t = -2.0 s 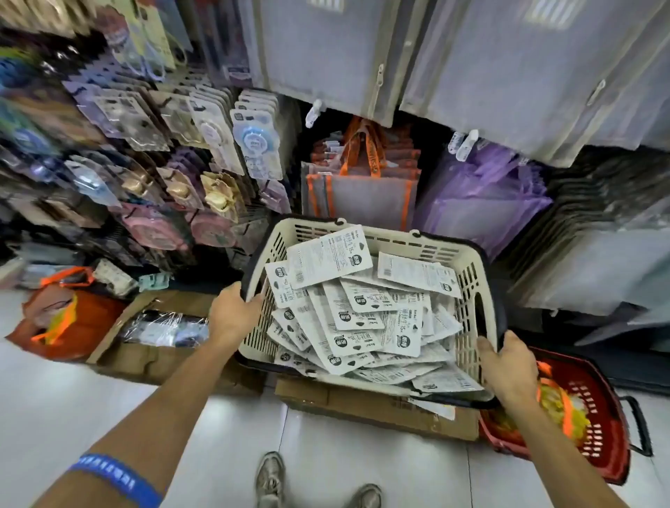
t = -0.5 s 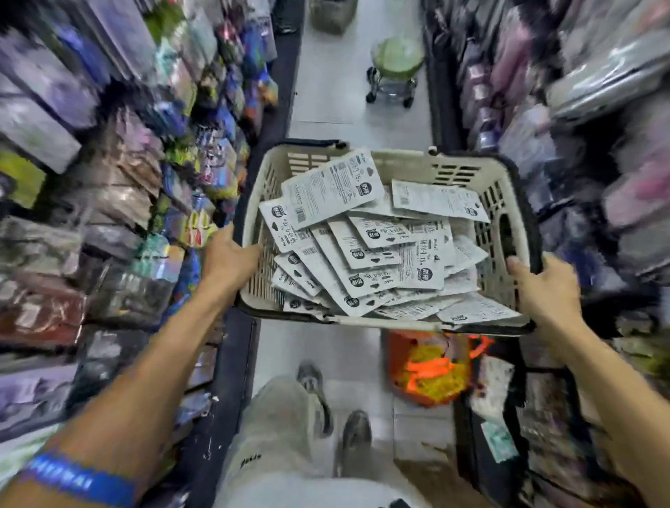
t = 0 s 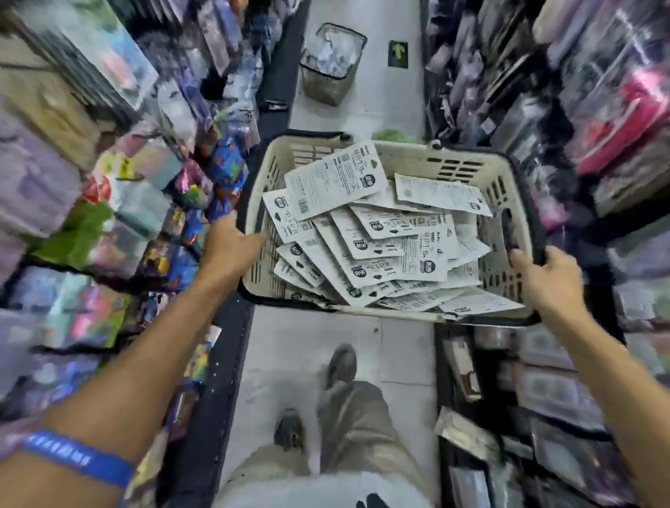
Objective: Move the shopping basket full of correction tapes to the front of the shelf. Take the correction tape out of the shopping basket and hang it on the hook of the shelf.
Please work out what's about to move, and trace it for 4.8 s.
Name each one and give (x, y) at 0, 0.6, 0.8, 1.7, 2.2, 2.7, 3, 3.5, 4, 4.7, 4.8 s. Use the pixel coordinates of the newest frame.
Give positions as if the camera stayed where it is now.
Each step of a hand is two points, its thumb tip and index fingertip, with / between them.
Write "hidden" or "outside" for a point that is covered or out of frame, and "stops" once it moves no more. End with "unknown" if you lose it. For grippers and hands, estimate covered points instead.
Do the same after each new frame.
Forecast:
beige shopping basket: (389, 228) outside outside outside (316, 139) (319, 150) (327, 137) (319, 151) stops
left hand: (267, 236)/(264, 230) (292, 1)/outside outside (309, 29)/(305, 36) (307, 166)/(317, 174) (319, 175)/(321, 189) (337, 171)/(328, 180) (315, 176)/(304, 175) (308, 175)/(305, 170) (297, 157)/(290, 158) (296, 160)/(287, 161)
right hand: (512, 253)/(517, 265) outside outside outside (322, 112)/(325, 113) (322, 124)/(323, 122) (322, 141)/(310, 139) (327, 161)/(310, 162) (312, 163)/(305, 167) (330, 164)/(316, 167) (332, 168)/(319, 171)

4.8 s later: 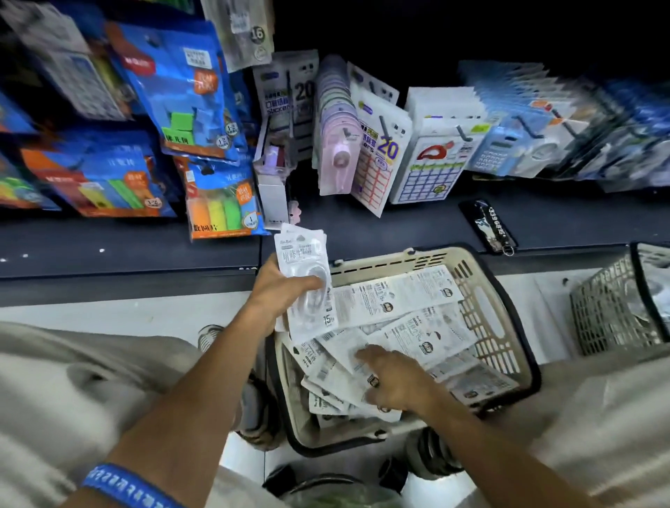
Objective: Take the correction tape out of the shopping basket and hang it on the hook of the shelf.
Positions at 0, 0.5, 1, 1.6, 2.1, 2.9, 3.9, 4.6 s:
white correction tape pack: (306, 285) (318, 280) (296, 276) (297, 251) (311, 286) (274, 152) (250, 104) (222, 86)
white correction tape pack: hidden (342, 309) (317, 289) (313, 263) (328, 269) (270, 99) (215, 24) outside
white correction tape pack: hidden hidden hidden (363, 281) (361, 295) (356, 82) outside hidden
left hand: (323, 283)/(309, 258) (335, 287)/(344, 280) (331, 278)/(319, 258) (330, 263)/(304, 235) (342, 284)/(342, 269) (275, 73)/(240, 29) outside outside
right hand: (372, 400)/(361, 362) (353, 270)/(344, 254) (400, 322)/(378, 292) (397, 245)/(389, 245) (373, 242)/(361, 238) (342, 127)/(359, 83) (213, 1)/outside (315, 12)/outside

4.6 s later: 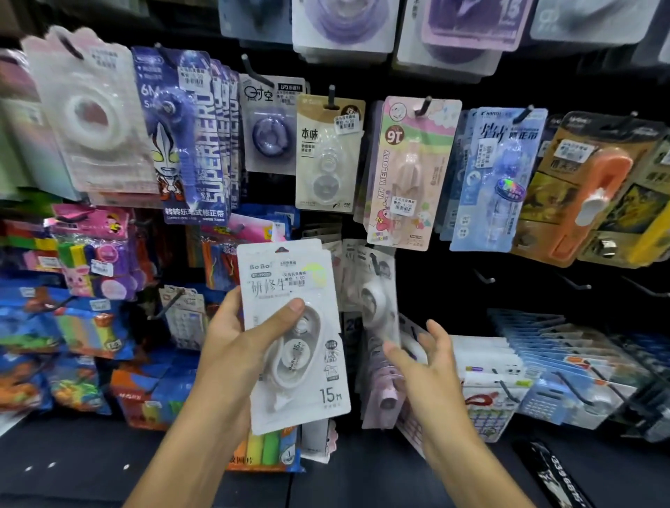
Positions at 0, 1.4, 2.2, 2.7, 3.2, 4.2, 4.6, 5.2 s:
white correction tape pack: (293, 335) (396, 338) (361, 295) stops
left hand: (300, 314)/(284, 283) (335, 306)/(319, 253) (328, 338)/(315, 289) outside outside outside outside outside
right hand: (385, 336)/(417, 309) (416, 364)/(421, 329) (397, 397)/(392, 351) outside outside outside outside outside

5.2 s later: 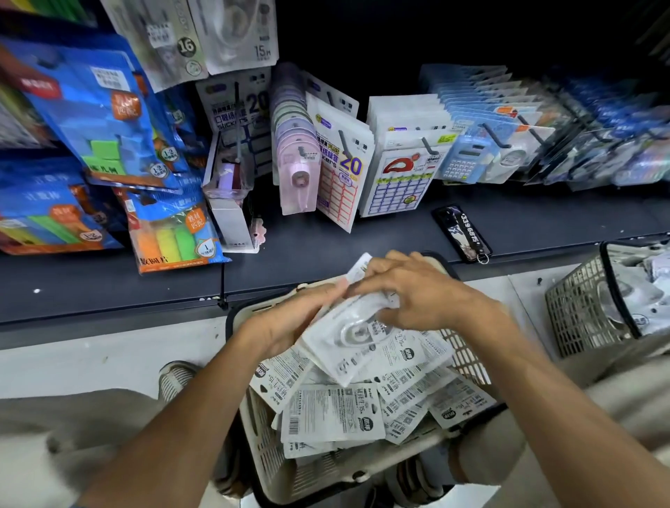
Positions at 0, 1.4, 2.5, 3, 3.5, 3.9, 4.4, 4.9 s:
white correction tape pack: hidden hidden (351, 314) (312, 171) outside (194, 4) outside outside
white correction tape pack: hidden hidden (371, 383) (300, 248) hidden hidden hidden hidden
white correction tape pack: (351, 333) (294, 291) hidden hidden hidden outside outside outside
white correction tape pack: (340, 293) (284, 300) hidden hidden hidden hidden hidden hidden
left hand: (353, 292)/(360, 302) (312, 305)/(296, 279) (349, 300)/(355, 299) (319, 187)/(311, 173) outside/(197, 10) outside outside outside
right hand: (371, 320)/(336, 290) (369, 332)/(344, 310) (346, 235)/(336, 214) (315, 211)/(335, 178) (248, 49)/(265, 62) (256, 44)/(231, 27) (287, 26)/(279, 19) (163, 16)/outside

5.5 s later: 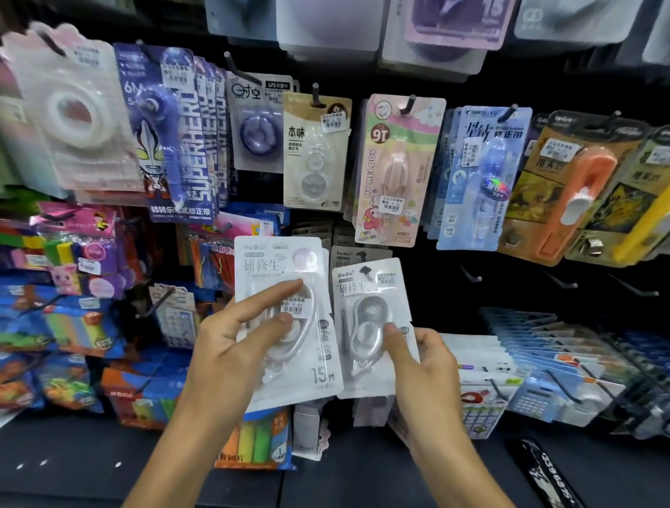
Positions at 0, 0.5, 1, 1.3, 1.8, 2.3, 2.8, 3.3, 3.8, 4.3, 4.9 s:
white correction tape pack: (373, 327) (364, 263) (364, 263) hidden hidden hidden hidden hidden hidden hidden hidden
white correction tape pack: (288, 319) (326, 320) (379, 337) (362, 300) (362, 300) hidden hidden hidden hidden hidden hidden
white correction tape pack: hidden (334, 395) (282, 311) (294, 314) (368, 330) (377, 335) (349, 312) stops
left hand: (296, 317)/(302, 283) (347, 339)/(318, 263) (276, 307)/(260, 260) (290, 313)/(287, 277) (322, 323)/(310, 284) (312, 320)/(302, 268) (330, 376)/(321, 331) outside outside outside outside
right hand: (387, 322)/(390, 332) (346, 344)/(352, 342) (395, 365)/(390, 399) (362, 355)/(381, 335) (376, 341)/(390, 312) (383, 348)/(395, 321) (383, 413)/(393, 374) outside outside outside outside

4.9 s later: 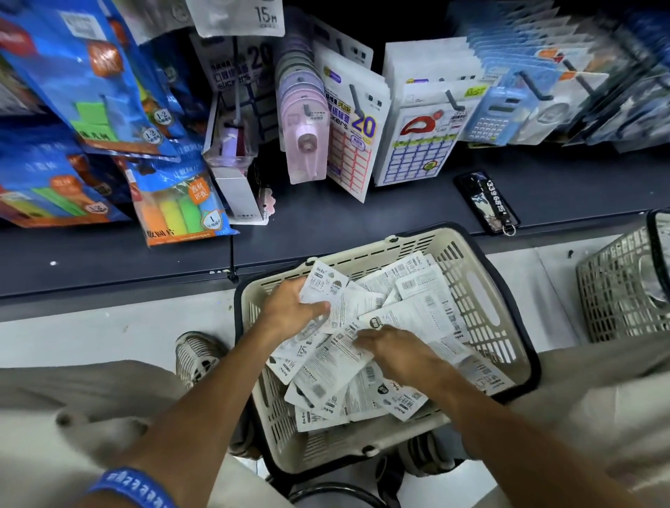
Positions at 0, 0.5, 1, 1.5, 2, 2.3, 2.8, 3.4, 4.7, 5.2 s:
white correction tape pack: (309, 319) (318, 354) (309, 338) (324, 316) (334, 323) (332, 341) (342, 330) (244, 87) outside outside
white correction tape pack: hidden hidden (407, 315) (382, 296) (354, 296) (352, 311) (353, 321) (336, 40) hidden hidden
white correction tape pack: (335, 361) (326, 360) (313, 325) (363, 317) (360, 360) (345, 367) (350, 335) (257, 86) outside outside
left hand: (327, 307)/(324, 293) (356, 352)/(338, 308) (340, 317)/(322, 289) (332, 273)/(338, 284) (359, 305)/(342, 274) (363, 330)/(344, 295) (361, 352)/(337, 302) (279, 67)/(248, 25) outside unknown
right hand: (380, 350)/(351, 339) (382, 316)/(369, 294) (396, 351)/(388, 332) (388, 291)/(380, 291) (377, 285)/(367, 285) (357, 315)/(351, 288) (364, 350)/(353, 304) (340, 89)/(352, 77) outside outside

